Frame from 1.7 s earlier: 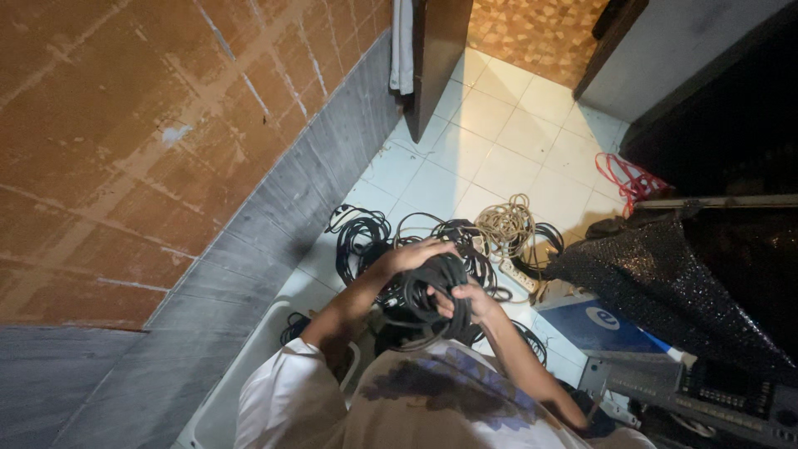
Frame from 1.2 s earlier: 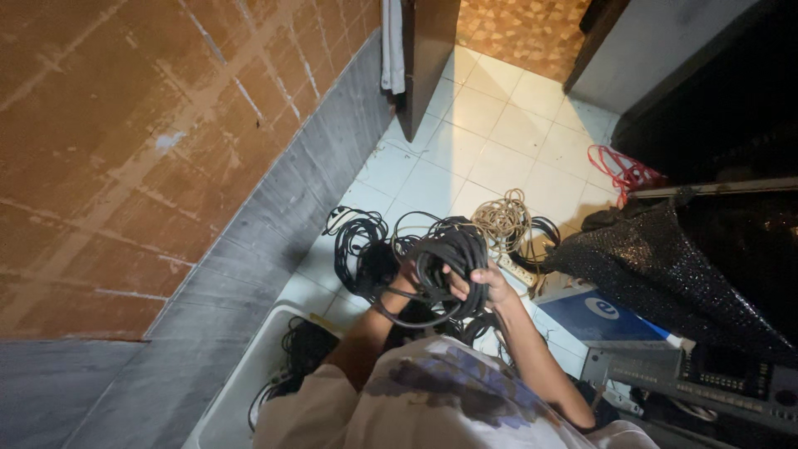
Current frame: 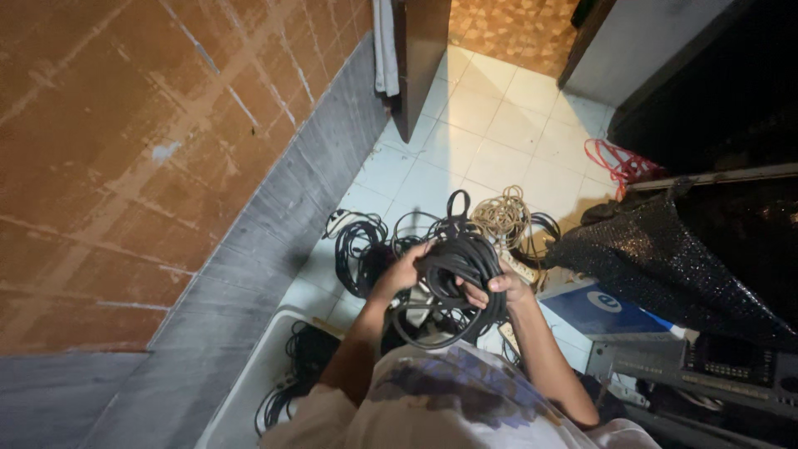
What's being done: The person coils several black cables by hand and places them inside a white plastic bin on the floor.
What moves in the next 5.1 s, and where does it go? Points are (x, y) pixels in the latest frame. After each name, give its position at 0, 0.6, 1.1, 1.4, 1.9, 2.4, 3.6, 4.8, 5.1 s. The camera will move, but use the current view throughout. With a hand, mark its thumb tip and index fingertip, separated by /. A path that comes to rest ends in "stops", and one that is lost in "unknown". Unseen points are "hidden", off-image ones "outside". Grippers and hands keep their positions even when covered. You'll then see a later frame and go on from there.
thick black extension cable coil with white plug and socket box: (456, 277) (448, 269) (443, 251) (455, 244) (466, 220) (479, 223) (456, 235) (446, 252) (460, 239)
left hand: (433, 262)/(441, 250) (443, 243)/(446, 221) (433, 265)/(430, 239) (442, 283)/(440, 260) (427, 269)/(423, 277) (407, 228)/(415, 236) (474, 287)/(448, 235) (420, 255)/(425, 250) (388, 255)/(400, 272)
right hand: (493, 285)/(461, 275) (482, 283)/(453, 261) (465, 269)/(441, 246) (469, 266)/(446, 241) (464, 255)/(467, 207) (475, 258)/(478, 239) (453, 253)/(448, 245) (491, 263)/(457, 254) (498, 248)/(468, 229)

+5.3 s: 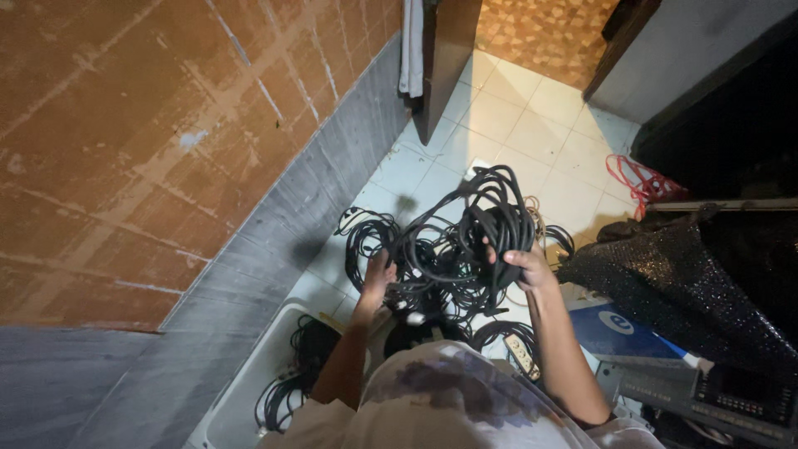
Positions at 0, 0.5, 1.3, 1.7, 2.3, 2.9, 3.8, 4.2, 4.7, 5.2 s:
thick black extension cable coil with white plug and socket box: (480, 234) (475, 236) (474, 236) (478, 239) (473, 249) (464, 248) (459, 258) (470, 267) (460, 270) (452, 280)
left hand: (382, 250)/(387, 273) (424, 236)/(436, 247) (458, 247)/(467, 219) (495, 290)/(467, 230) (480, 309)/(461, 251) (398, 253)/(400, 254) (432, 268)/(450, 270) (421, 245)/(433, 243) (413, 250)/(422, 254) (413, 256)/(416, 252)
right hand: (507, 257)/(490, 237) (476, 265)/(480, 244) (462, 267)/(461, 249) (470, 271)/(467, 248) (472, 262)/(461, 256) (517, 255)/(484, 239) (512, 265)/(477, 248) (532, 285)/(490, 264) (519, 279)/(476, 268) (510, 286)/(466, 280)

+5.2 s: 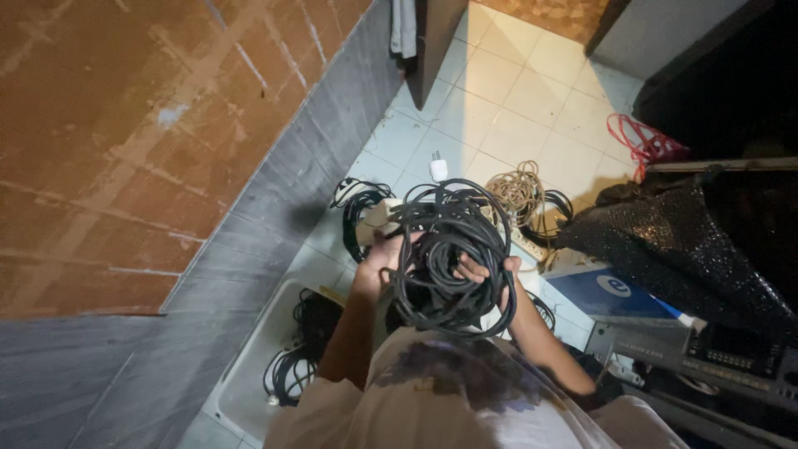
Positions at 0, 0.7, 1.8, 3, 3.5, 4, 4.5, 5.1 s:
thick black extension cable coil with white plug and socket box: (450, 259) (431, 265) (406, 300) (268, 405) (223, 416) (194, 373) (182, 343) (201, 347)
left hand: (410, 236)/(413, 231) (405, 255)/(406, 239) (387, 298)/(368, 274) (246, 421)/(210, 420) (198, 430)/(172, 423) (177, 378)/(152, 371) (166, 353)/(151, 343) (199, 357)/(182, 353)
right hand: (510, 265)/(464, 260) (458, 248)/(455, 243) (427, 304)/(414, 256) (274, 376)/(244, 360) (227, 391)/(203, 372) (195, 355)/(173, 338) (187, 326)/(171, 310) (209, 344)/(210, 327)

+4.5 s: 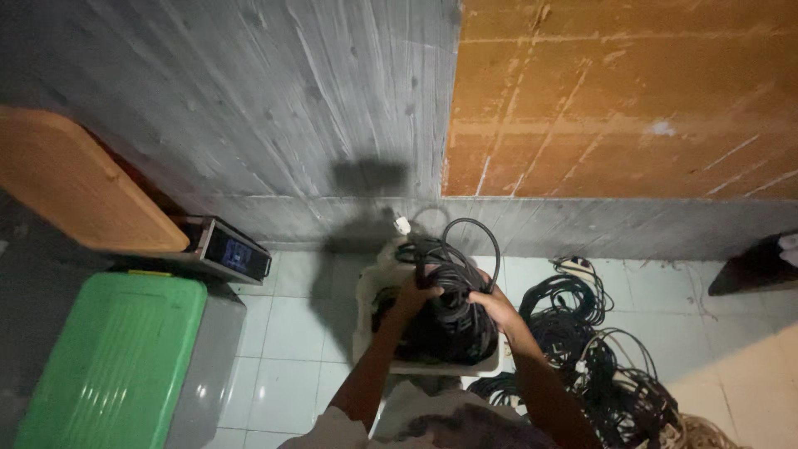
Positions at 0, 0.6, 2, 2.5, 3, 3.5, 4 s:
thick black extension cable coil with white plug and socket box: (450, 297) (432, 304) (438, 345) (430, 337) (431, 335) (430, 331) (429, 325)
left hand: (441, 291)/(437, 270) (426, 301)/(417, 280) (431, 349)/(428, 339) (426, 330)/(422, 325) (431, 333)/(425, 321) (431, 337)/(426, 323) (429, 348)/(428, 332)
right hand: (471, 298)/(469, 272) (442, 306)/(448, 293) (444, 356)/(449, 345) (438, 342)/(453, 332) (431, 346)/(444, 340) (434, 339)/(445, 329) (434, 344)/(446, 332)

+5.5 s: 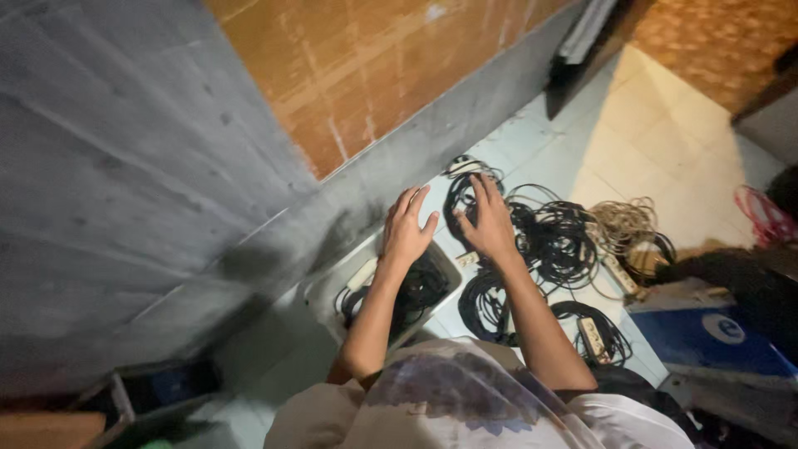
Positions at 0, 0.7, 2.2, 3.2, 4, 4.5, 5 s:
black extension cable coil with blue tie: (491, 306) (491, 306) (491, 306) (486, 325) (491, 330) stops
left hand: (435, 214)/(425, 186) (617, 289)/(626, 261) (643, 219)/(655, 190) (515, 288)/(519, 275) (501, 314)/(502, 310) (503, 314)/(502, 301) (511, 308)/(505, 306)
right hand: (456, 213)/(475, 175) (635, 298)/(672, 278) (660, 228)/(687, 211) (541, 281)/(552, 273) (508, 315)/(523, 309) (524, 304)/(544, 302) (509, 309)/(519, 308)

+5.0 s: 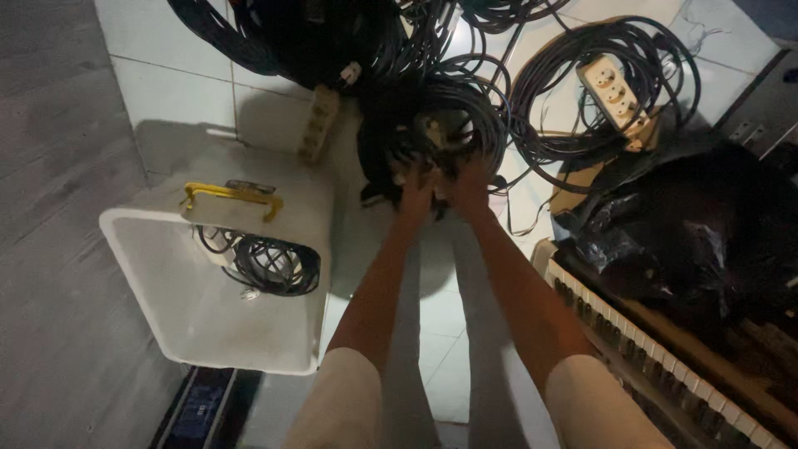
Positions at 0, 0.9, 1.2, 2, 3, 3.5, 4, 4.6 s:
black extension cable coil with blue tie: (433, 132) (433, 178) (445, 439) hidden hidden hidden hidden hidden
left hand: (438, 171)/(429, 158) (411, 325)/(414, 287) (408, 404)/(398, 372) (130, 422)/(191, 320) outside outside unknown
right hand: (437, 173)/(452, 155) (461, 342)/(479, 314) unknown

